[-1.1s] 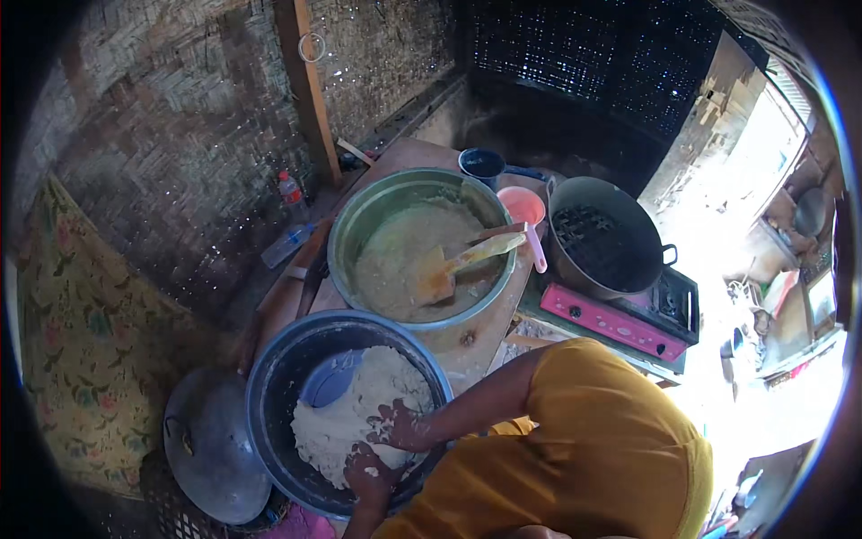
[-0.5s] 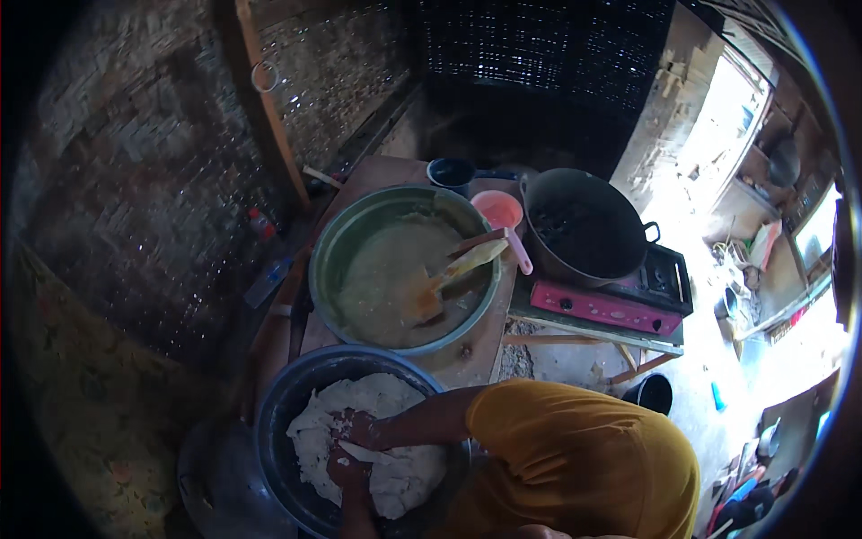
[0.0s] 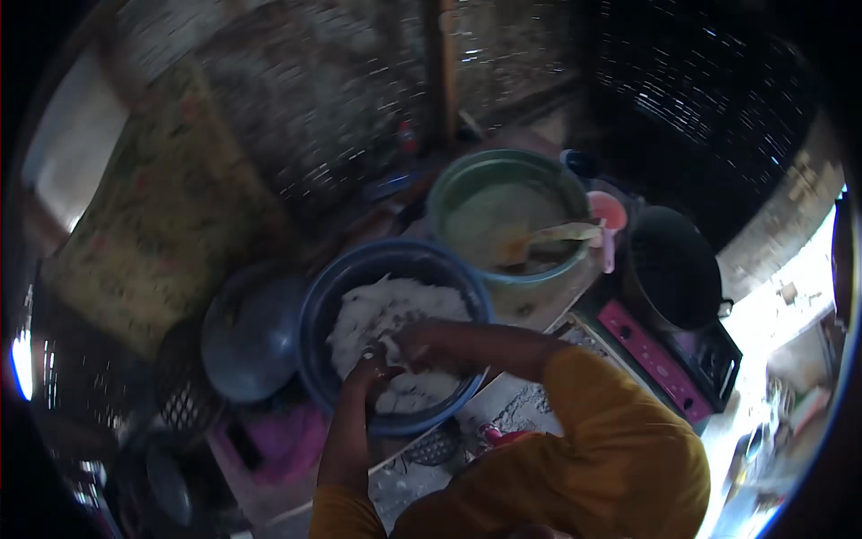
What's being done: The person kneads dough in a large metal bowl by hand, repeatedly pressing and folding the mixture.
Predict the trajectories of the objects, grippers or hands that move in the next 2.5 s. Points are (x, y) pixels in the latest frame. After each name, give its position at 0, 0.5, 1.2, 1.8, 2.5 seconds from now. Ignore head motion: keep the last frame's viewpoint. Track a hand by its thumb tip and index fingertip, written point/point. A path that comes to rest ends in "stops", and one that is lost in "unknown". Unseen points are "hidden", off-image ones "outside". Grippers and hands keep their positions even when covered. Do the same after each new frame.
left hand: (403, 369)/(392, 336) (388, 371)/(364, 346) (422, 391)/(384, 372) (456, 382)/(427, 346) (394, 331)/(387, 323)
right hand: (414, 362)/(406, 344) (420, 312)/(456, 292) (395, 314)/(408, 275) (395, 312)/(397, 275) (386, 339)/(379, 300)

